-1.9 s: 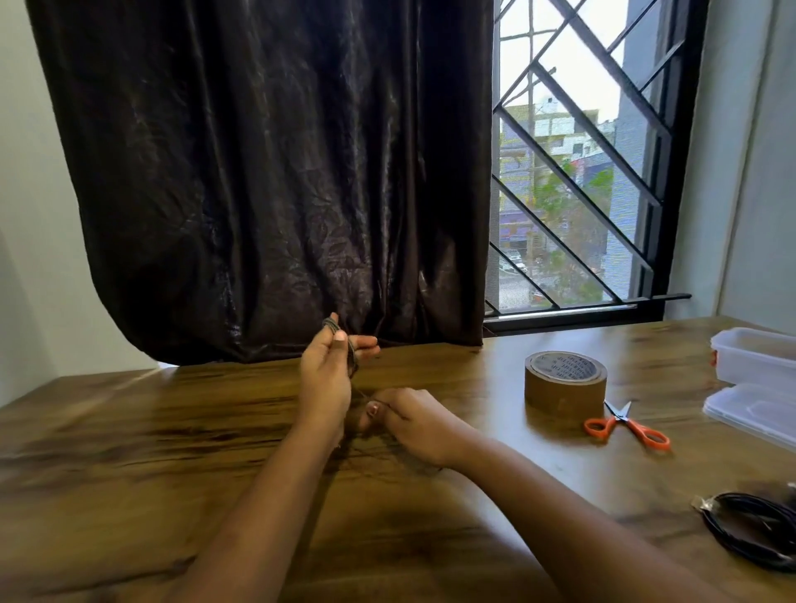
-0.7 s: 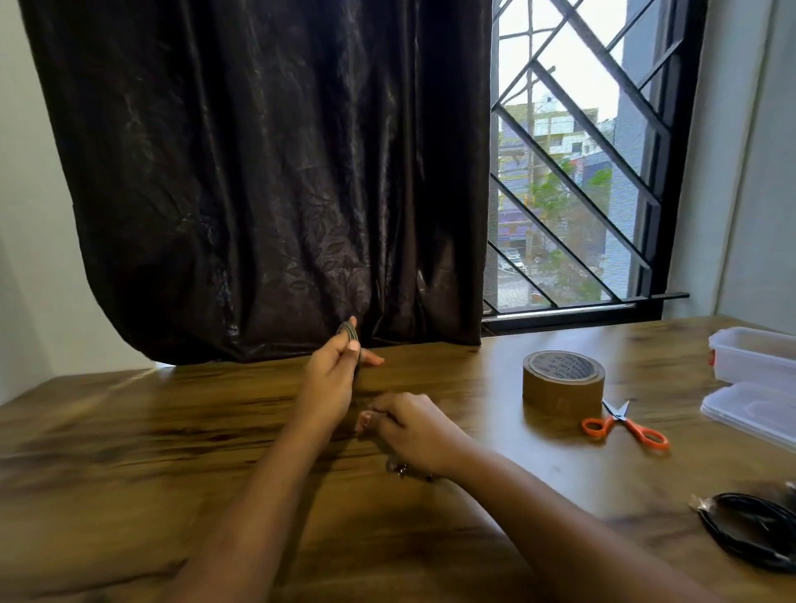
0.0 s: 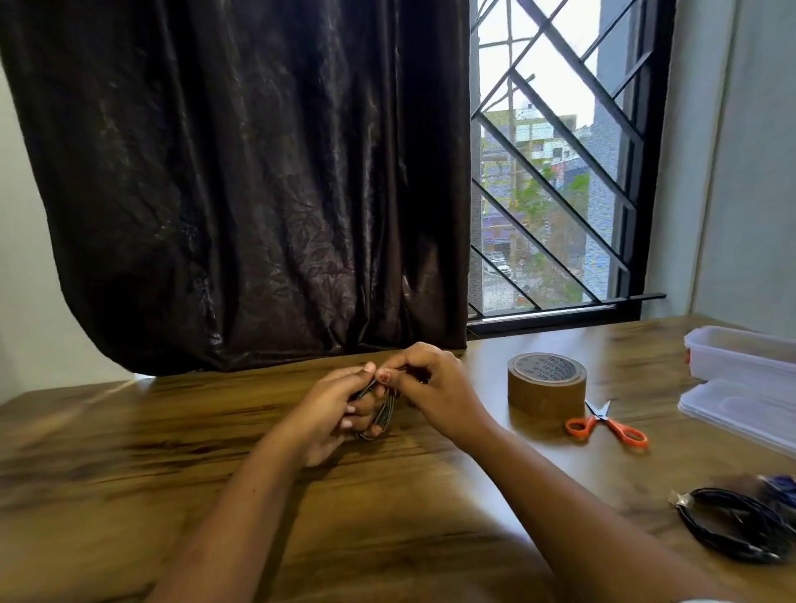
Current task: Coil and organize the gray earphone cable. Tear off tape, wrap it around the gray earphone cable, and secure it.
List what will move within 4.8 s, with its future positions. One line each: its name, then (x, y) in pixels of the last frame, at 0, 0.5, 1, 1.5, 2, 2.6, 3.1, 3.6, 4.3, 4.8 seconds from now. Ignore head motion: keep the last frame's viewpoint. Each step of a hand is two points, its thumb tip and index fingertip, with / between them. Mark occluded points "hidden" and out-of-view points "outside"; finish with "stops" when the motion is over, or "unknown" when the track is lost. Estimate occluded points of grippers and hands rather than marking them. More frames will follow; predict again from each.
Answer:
gray earphone cable: (383, 404) (398, 400) (387, 415) (385, 407) (384, 407) (408, 438) (427, 444) stops
brown tape roll: (546, 384) (546, 384) (546, 384) (546, 384) (546, 384) (546, 384) (546, 384) (545, 385) (532, 388) (528, 386)
left hand: (377, 362)/(385, 389) (386, 356)/(395, 381) (384, 364)/(402, 383) (375, 368)/(392, 388) (371, 366)/(390, 377) (388, 412)/(387, 418) (383, 402)/(383, 408) (488, 427)/(492, 428) (508, 401)/(509, 401) (496, 385)/(507, 389)
right hand: (380, 373)/(375, 369) (393, 384)/(380, 377) (386, 379)/(377, 394) (389, 396)/(384, 402) (383, 391)/(381, 385) (412, 408)/(407, 405) (431, 387)/(428, 391) (574, 414)/(552, 376) (531, 386)/(516, 373) (532, 382)/(520, 363)

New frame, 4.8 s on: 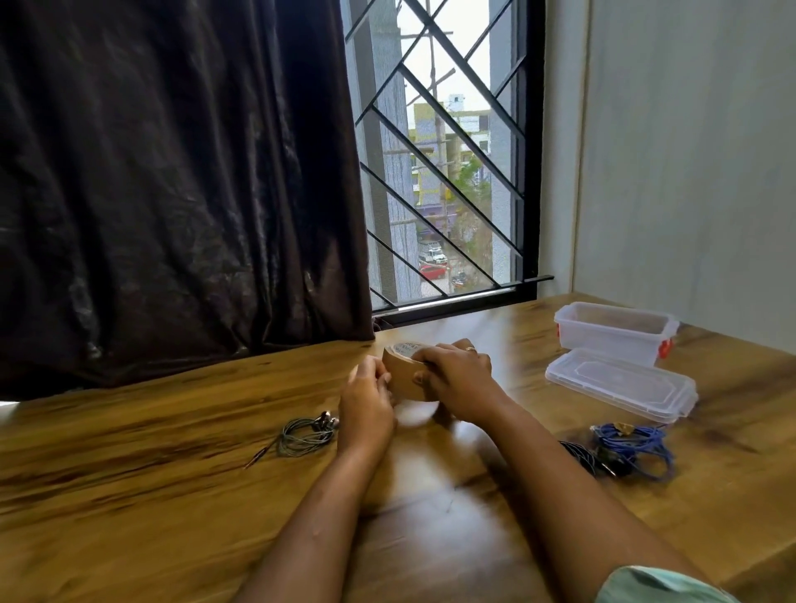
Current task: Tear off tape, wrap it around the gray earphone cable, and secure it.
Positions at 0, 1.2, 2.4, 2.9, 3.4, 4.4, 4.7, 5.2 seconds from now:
brown tape roll: (412, 370) (399, 365) (398, 364) (397, 365) (396, 363) (396, 368) (396, 366) (401, 360)
left hand: (384, 373)/(392, 376) (384, 362)/(383, 358) (381, 362)/(384, 359) (378, 358)/(380, 356) (379, 365)/(385, 359) (369, 360)/(373, 365) (365, 367)/(376, 370) (385, 361)/(377, 346)

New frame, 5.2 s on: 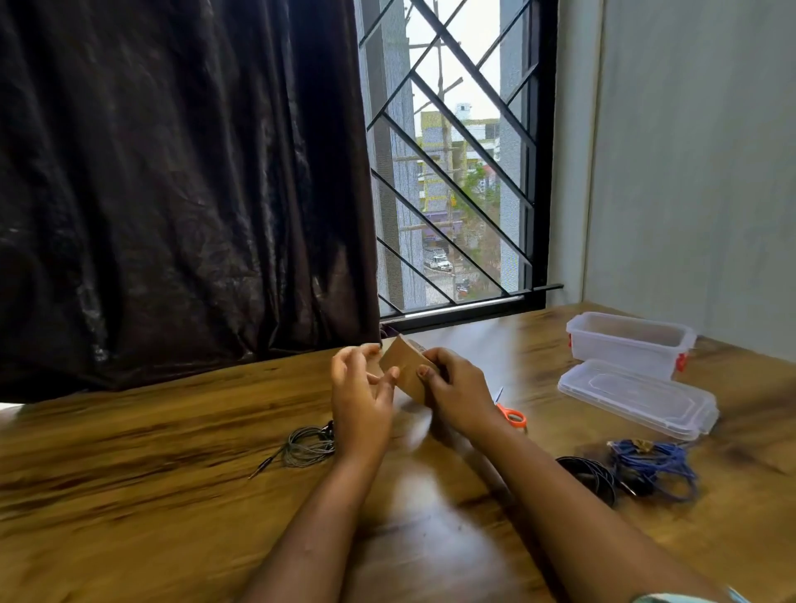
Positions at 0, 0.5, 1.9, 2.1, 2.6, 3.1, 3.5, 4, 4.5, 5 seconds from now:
brown tape roll: (410, 369) (402, 373) (437, 377) (438, 378) (435, 380) (427, 390) stops
orange-handled scissors: (505, 412) (505, 412) (505, 412) (505, 412) (505, 412) (476, 416) (476, 422) (477, 436) (457, 436) (428, 373)
left hand: (395, 370)/(386, 354) (383, 365)/(386, 369) (412, 397)/(407, 406) (419, 401)/(413, 410) (406, 401)/(401, 407) (412, 402)/(402, 409) (407, 404)/(401, 407) (405, 405)/(397, 395) (400, 404)/(398, 392) (402, 396)/(401, 392)
right hand: (424, 363)/(416, 357) (413, 365)/(406, 362) (420, 391)/(413, 353) (422, 391)/(414, 356) (439, 387)/(417, 362) (496, 400)/(494, 386) (479, 411)/(489, 391) (485, 422)/(487, 406) (472, 437)/(467, 417) (446, 352)/(436, 344)

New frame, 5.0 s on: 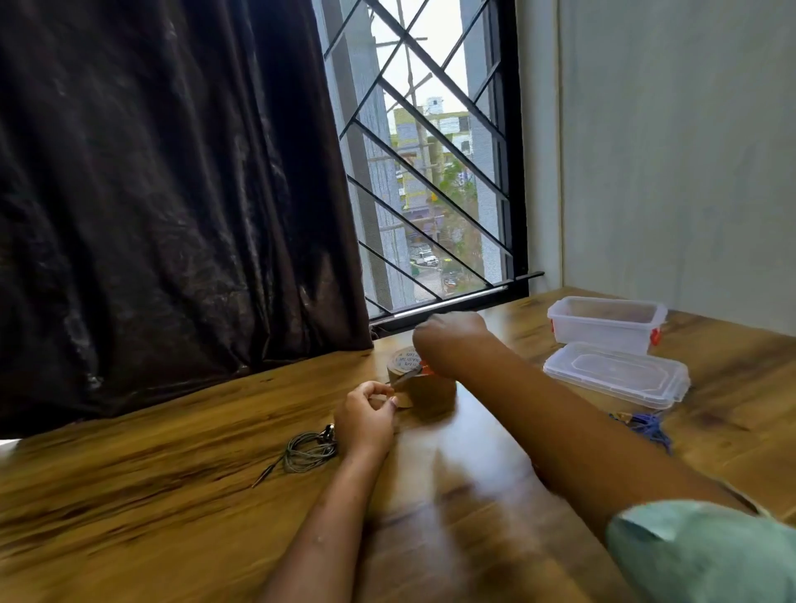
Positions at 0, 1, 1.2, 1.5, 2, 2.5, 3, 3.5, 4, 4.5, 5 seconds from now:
gray earphone cable: (308, 450) (308, 450) (308, 450) (308, 450) (308, 450) (308, 450) (308, 450) (308, 450) (306, 455) (308, 450) (310, 434)
orange-handled scissors: (418, 370) (397, 382) (401, 380) (407, 377) (416, 371) (426, 365) (500, 410) stops
small piece of brown tape: (402, 400) (399, 401) (400, 400) (399, 401) (399, 402) (396, 394) (352, 331) (256, 392) (263, 407) (277, 402) (278, 392)
left hand: (396, 394)/(395, 390) (392, 396)/(395, 392) (393, 396)/(395, 393) (398, 395)/(396, 395) (392, 397)/(395, 396) (391, 388)/(394, 388) (356, 373)/(341, 327) (279, 414)/(249, 389) (305, 440)/(256, 400) (298, 435)/(275, 387) (295, 420)/(280, 387)
right hand: (434, 348)/(424, 341) (392, 354)/(381, 337) (395, 350)/(383, 335) (390, 361)/(381, 347) (389, 363)/(389, 355) (431, 339)/(421, 334) (517, 403)/(513, 388) (333, 398)/(325, 394) (315, 425)/(312, 439) (315, 426)/(315, 389) (322, 418)/(324, 390)

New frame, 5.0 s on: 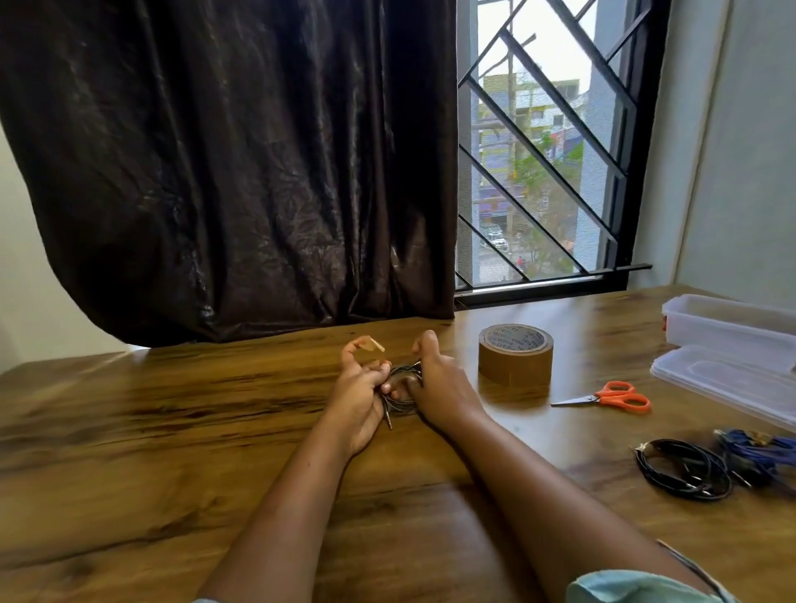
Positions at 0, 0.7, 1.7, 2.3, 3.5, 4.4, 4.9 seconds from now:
gray earphone cable: (399, 388) (395, 387) (393, 380) (404, 376) (413, 389) (378, 375) (375, 364)
small piece of brown tape: (372, 343) (359, 345) (361, 350) (370, 345) (399, 336) (385, 363) (410, 333)
left hand: (384, 373)/(373, 339) (372, 365)/(361, 338) (374, 367)/(362, 339) (381, 368)/(373, 338) (409, 370)/(402, 329) (364, 353)/(380, 336) (356, 347)/(370, 331)
right hand: (409, 375)/(414, 349) (413, 400)/(393, 356) (405, 388)/(398, 347) (406, 383)/(406, 352) (409, 336)/(400, 336) (383, 373)/(382, 371) (372, 367)/(399, 339)

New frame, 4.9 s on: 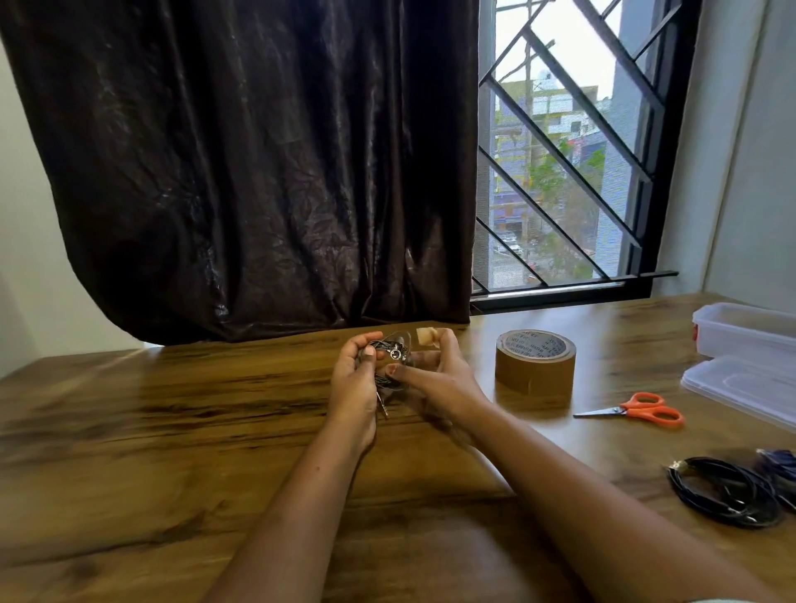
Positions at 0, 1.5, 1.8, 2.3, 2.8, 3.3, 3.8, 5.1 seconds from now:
gray earphone cable: (389, 367) (394, 371) (392, 369) (388, 371) (390, 380) (394, 380) (399, 389) (395, 383)
small piece of brown tape: (425, 336) (426, 335) (445, 325) (425, 322) (396, 359) (400, 358) stops
left hand: (369, 349)/(384, 333) (395, 376)/(392, 340) (382, 353)/(388, 347) (384, 351)/(372, 354) (380, 347)/(378, 353) (400, 363)/(397, 360) (401, 377)/(409, 378) (410, 365)/(407, 369)
right hand: (386, 371)/(413, 342) (406, 375)/(417, 345) (410, 354)/(426, 324) (402, 358)/(409, 325) (406, 369)/(392, 357) (411, 367)/(397, 364) (410, 374)/(402, 366) (405, 370)/(402, 367)

